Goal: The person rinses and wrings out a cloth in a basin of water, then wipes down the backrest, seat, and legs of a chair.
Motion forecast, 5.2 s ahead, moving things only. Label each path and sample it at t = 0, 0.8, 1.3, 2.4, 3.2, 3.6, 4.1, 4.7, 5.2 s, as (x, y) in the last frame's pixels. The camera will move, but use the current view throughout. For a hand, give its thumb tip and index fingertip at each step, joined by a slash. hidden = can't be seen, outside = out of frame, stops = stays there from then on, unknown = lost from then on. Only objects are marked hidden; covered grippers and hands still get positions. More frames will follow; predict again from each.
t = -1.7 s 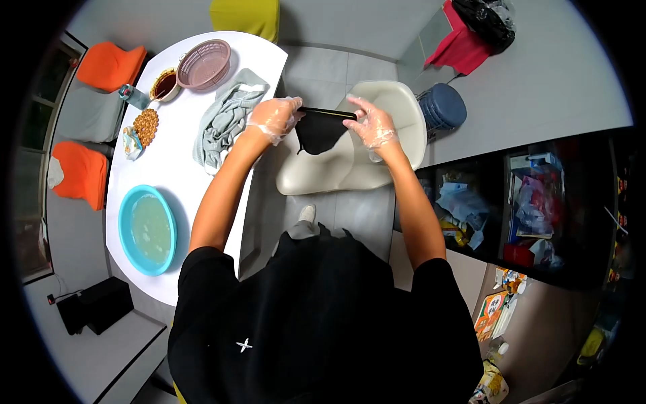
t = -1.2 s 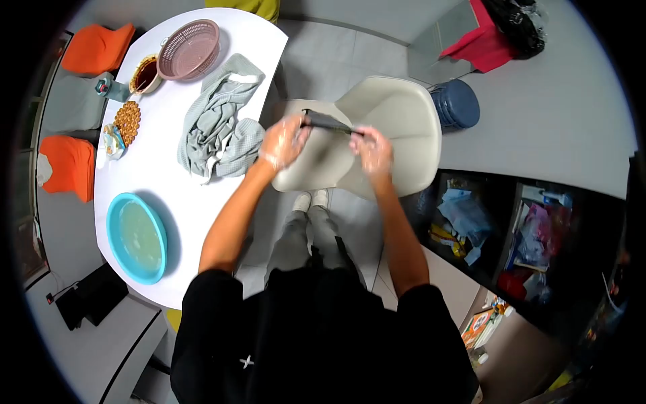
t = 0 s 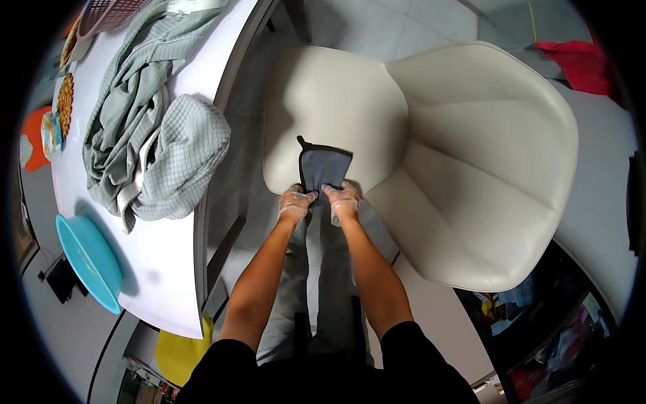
dark gray and yellow cloth: (324, 168) (339, 124) (441, 103) (567, 166) (420, 358) (594, 264) (504, 295) (552, 270) (545, 229)
cream leather chair: (406, 149) (406, 149) (406, 149) (406, 149) (406, 149) (406, 149) (406, 149) (445, 156) (439, 154)
left hand: (315, 193)/(303, 193) (349, 146)/(325, 114) (455, 100)/(455, 97) (529, 201)/(550, 193) (416, 344)/(437, 328) (463, 312)/(476, 284) (447, 286)/(451, 254) (500, 260)/(501, 231) (403, 167)/(409, 138)
right hand: (327, 185)/(343, 184) (541, 249)/(576, 238) (538, 222)/(567, 211) (542, 230)/(568, 216) (400, 381)/(455, 325) (592, 269)/(617, 248) (490, 308)/(504, 298) (556, 271)/(568, 262) (537, 238)/(550, 232)

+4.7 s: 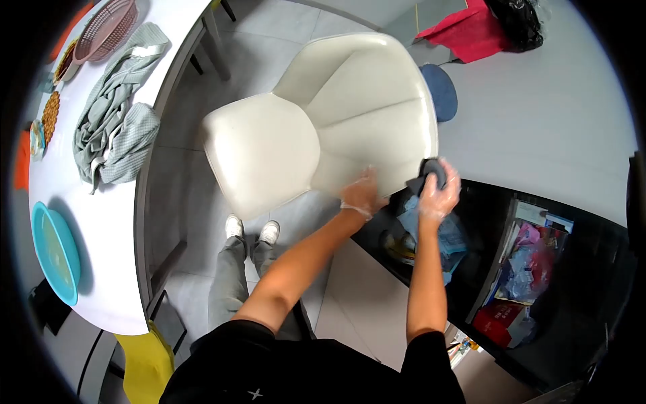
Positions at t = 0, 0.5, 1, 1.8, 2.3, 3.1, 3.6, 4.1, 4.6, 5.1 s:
dark gray and yellow cloth: (429, 176) (410, 149) (347, 161) (391, 162) (390, 144) (441, 115) (357, 119) (344, 117) (393, 86) (312, 120)
left hand: (386, 198)/(375, 171) (292, 153)/(292, 130) (288, 153)/(290, 131) (283, 161)/(286, 137) (268, 154)/(267, 127) stops
right hand: (435, 176)/(443, 162) (408, 161)/(413, 148) (340, 162)/(342, 159) (389, 168)/(391, 164) (373, 138)/(384, 131) (423, 120)/(434, 109) (345, 119)/(345, 118) (348, 126)/(347, 119) (373, 91)/(381, 86) (311, 132)/(309, 128)

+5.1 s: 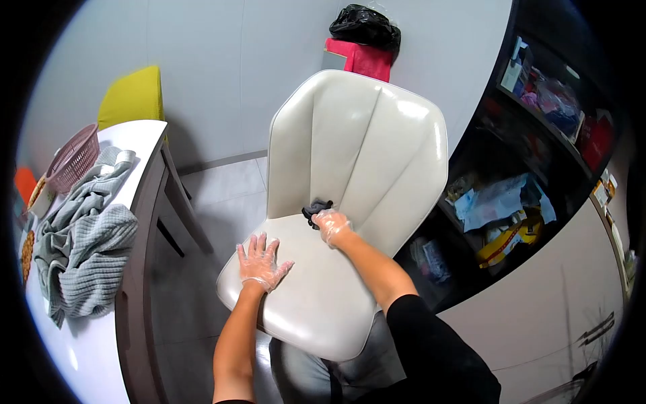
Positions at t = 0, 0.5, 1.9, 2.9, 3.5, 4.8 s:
dark gray and yellow cloth: (317, 212) (425, 30) (419, 29) (345, 55) (284, 158) (267, 179)
right hand: (324, 225)/(320, 223) (408, 41)/(420, 31) (406, 46)/(409, 35) (360, 41)/(360, 32) (267, 160)/(258, 153) (269, 188)/(263, 184)

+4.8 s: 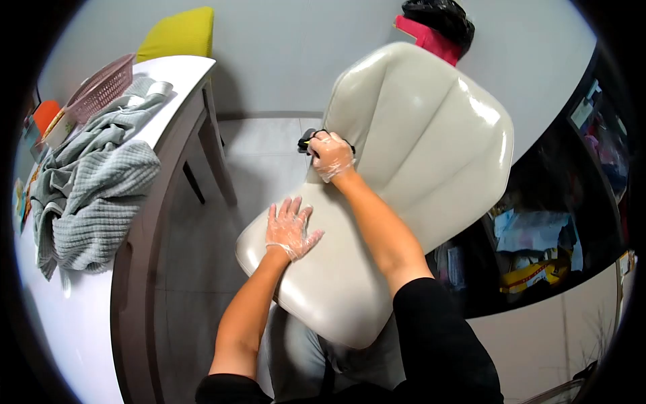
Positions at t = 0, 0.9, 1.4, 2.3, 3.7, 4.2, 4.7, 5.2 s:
dark gray and yellow cloth: (318, 142) (304, 196) (373, 206) (309, 212) (389, 225) (364, 288) (334, 306) (407, 267)
left hand: (320, 232)/(308, 208) (279, 268)/(234, 242) (276, 269)/(242, 248) (216, 285)/(243, 277) (277, 252)/(256, 247) (275, 238)/(256, 237) outside outside
right hand: (318, 152)/(312, 147) (299, 212)/(306, 199) (378, 216)/(379, 204) (303, 224)/(312, 219) (390, 236)/(394, 219) (372, 296)/(366, 280) (341, 317)/(335, 301) (407, 273)/(412, 262)

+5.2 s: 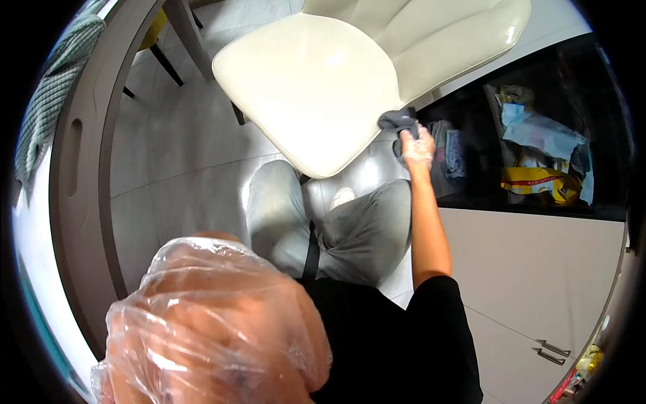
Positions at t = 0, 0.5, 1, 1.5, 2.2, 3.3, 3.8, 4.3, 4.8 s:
dark gray and yellow cloth: (401, 126) (390, 128) (390, 128) (392, 128) (305, 125) (363, 127) (399, 149) (418, 138) (395, 123)
right hand: (401, 133)/(407, 122) (394, 135)/(399, 120) (396, 134)/(400, 121) (395, 134)/(399, 121) (304, 147)/(307, 130) (368, 136)/(371, 117) (399, 155)/(403, 146) (424, 132)/(429, 131) (400, 116)/(402, 125)

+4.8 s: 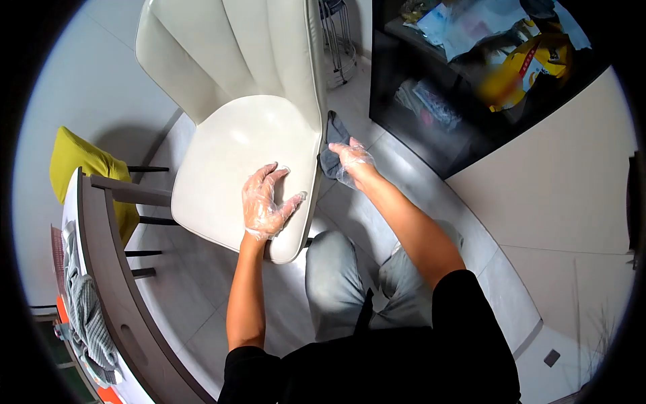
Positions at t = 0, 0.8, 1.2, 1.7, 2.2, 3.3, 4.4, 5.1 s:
dark gray and yellow cloth: (337, 149) (319, 201) (313, 135) (307, 215) (304, 214) (351, 91) (294, 167) (279, 230)
cream leather chair: (262, 99) (262, 99) (262, 99) (262, 99) (242, 96) (230, 85) (217, 112) (217, 168)
left hand: (297, 198)/(284, 172) (298, 197)/(284, 173) (292, 171)/(277, 151) (255, 188)/(229, 172) (205, 213)/(214, 210) (300, 187)/(295, 189) (265, 190)/(257, 190) (248, 222)/(274, 209)
right hand: (331, 143)/(349, 141) (312, 206)/(318, 198) (312, 138)/(318, 131) (299, 220)/(310, 202) (281, 245)/(303, 201) (342, 92)/(346, 83) (285, 166)/(284, 157) (282, 235)/(273, 225)

